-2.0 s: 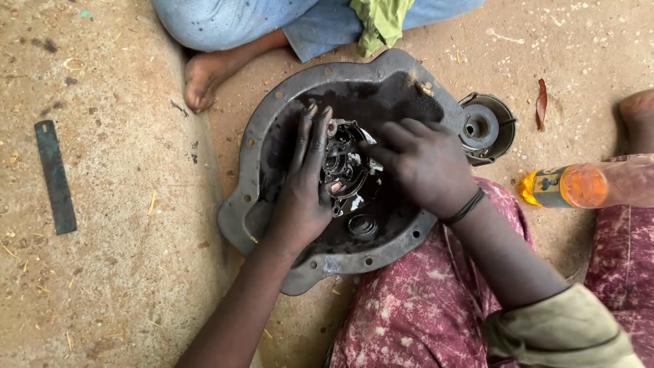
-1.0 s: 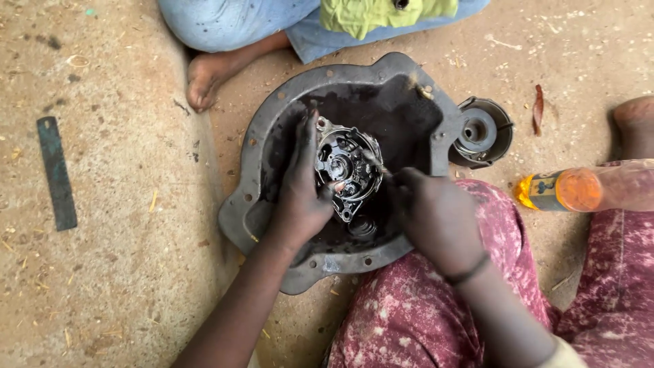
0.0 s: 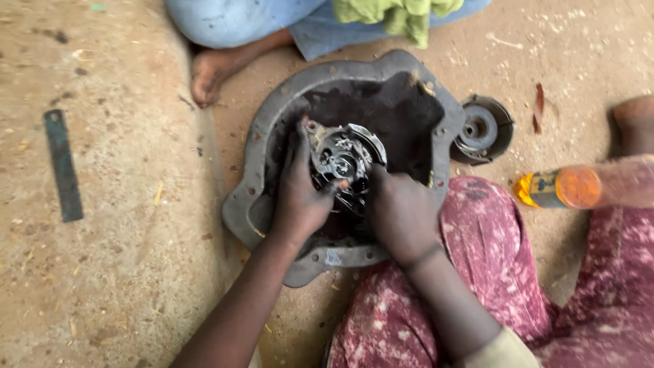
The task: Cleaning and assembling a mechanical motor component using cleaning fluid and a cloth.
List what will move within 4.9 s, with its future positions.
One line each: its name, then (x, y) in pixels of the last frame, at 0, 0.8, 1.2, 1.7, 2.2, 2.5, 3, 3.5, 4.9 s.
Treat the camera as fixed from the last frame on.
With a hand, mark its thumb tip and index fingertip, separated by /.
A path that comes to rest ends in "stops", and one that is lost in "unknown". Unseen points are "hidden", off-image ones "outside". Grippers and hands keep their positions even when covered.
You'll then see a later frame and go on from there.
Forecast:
small grimy toothbrush: (367, 165) (378, 163) (384, 162) (372, 171) (342, 167) (344, 174) (336, 183) (328, 178) (357, 174)
left hand: (348, 184)/(301, 120) (346, 184)/(304, 121) (346, 184)/(300, 118) (348, 183)/(299, 119) (342, 177)/(300, 118) (317, 172)/(309, 121) stops
right hand: (376, 184)/(376, 179) (391, 155)/(390, 144) (391, 178)/(400, 174) (382, 185)/(387, 187) (356, 190)/(357, 179) (353, 188)/(357, 185) (343, 197)/(347, 198) (338, 204)/(337, 198) (347, 194)/(355, 192)

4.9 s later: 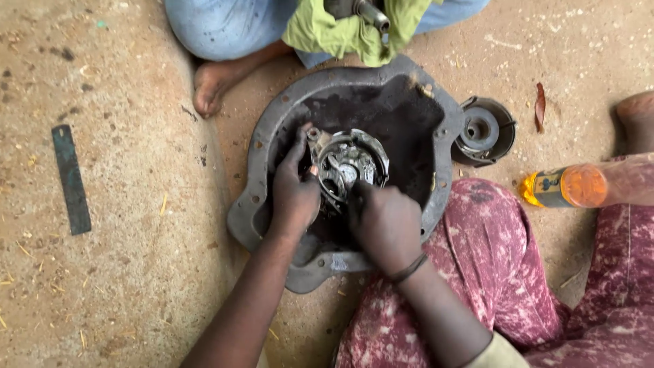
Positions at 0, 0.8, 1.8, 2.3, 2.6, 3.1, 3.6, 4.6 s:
round metal motor end housing: (348, 169) (348, 171) (344, 176) (345, 155) (339, 157) (341, 161) stops
small grimy toothbrush: (359, 175) (354, 172) (390, 160) (391, 141) (385, 151) (373, 185) (392, 162) (347, 190)
left hand: (320, 175)/(310, 129) (318, 173)/(308, 126) (311, 172)/(293, 136) (309, 160)/(287, 137) (312, 171)/(296, 142) (314, 178)/(291, 150) (314, 166)/(308, 149) (307, 173)/(305, 149)
right hand: (349, 195)/(357, 193) (354, 194)/(359, 196) (396, 176)/(403, 176) (401, 169)/(409, 162) (403, 179)/(405, 170) (380, 187)/(380, 174) (404, 184)/(403, 180) (356, 212)/(359, 206)

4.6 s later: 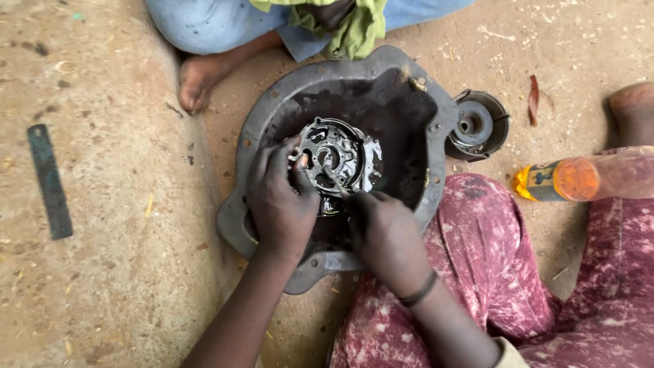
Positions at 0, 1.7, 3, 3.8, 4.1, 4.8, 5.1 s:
round metal motor end housing: (330, 157) hidden hidden (350, 114) (340, 129) (357, 135) (364, 134)
small grimy toothbrush: (338, 186) hidden hidden (339, 129) (321, 157) (334, 147) (422, 124)
left hand: (297, 168)/(295, 143) (403, 162)/(405, 136) unknown
right hand: (347, 208)/(351, 202) (459, 116)/(466, 112) (559, 79)/(575, 81) (345, 165)/(348, 141) (336, 187)/(334, 162) (355, 180)/(350, 159) (424, 149)/(428, 149)

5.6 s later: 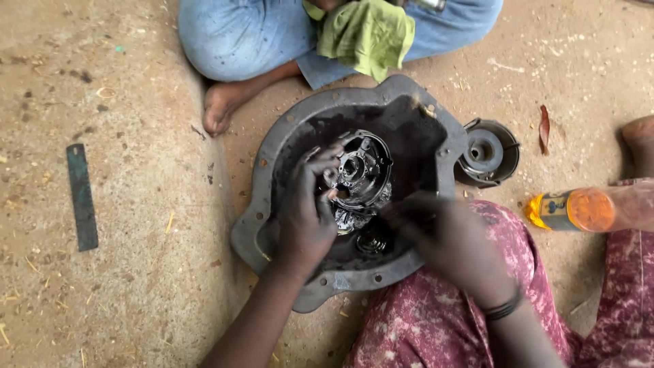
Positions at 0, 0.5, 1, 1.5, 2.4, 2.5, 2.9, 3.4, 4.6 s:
round metal motor end housing: (356, 169) (363, 163) (364, 170) (365, 169) (369, 167) (368, 164) (364, 166) (359, 165) (346, 164)
small grimy toothbrush: (376, 210) (363, 210) (349, 211) (356, 205) (367, 201) (351, 195) (353, 196) (394, 196) (359, 193)
left hand: (320, 193)/(329, 159) (330, 197)/(349, 178) (330, 195)/(348, 180) (331, 194)/(346, 180) (333, 194)/(347, 180) (334, 192)/(346, 180) (334, 190)/(345, 177) (334, 191)/(347, 170) (343, 186)/(345, 164)
right hand: (394, 218)/(397, 212) (389, 225)/(384, 222) (362, 235)/(358, 225) (366, 227)/(364, 218) (374, 210)/(360, 203) (368, 211)/(358, 203) (378, 227)/(360, 201) (399, 222)/(402, 223) (361, 220)/(360, 205)

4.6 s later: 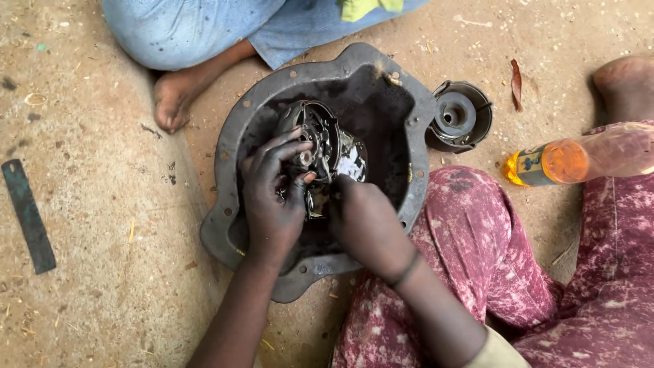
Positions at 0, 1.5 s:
small grimy toothbrush: (331, 174) (352, 129)
right hand: (335, 202)/(333, 187) (377, 157)/(380, 149)

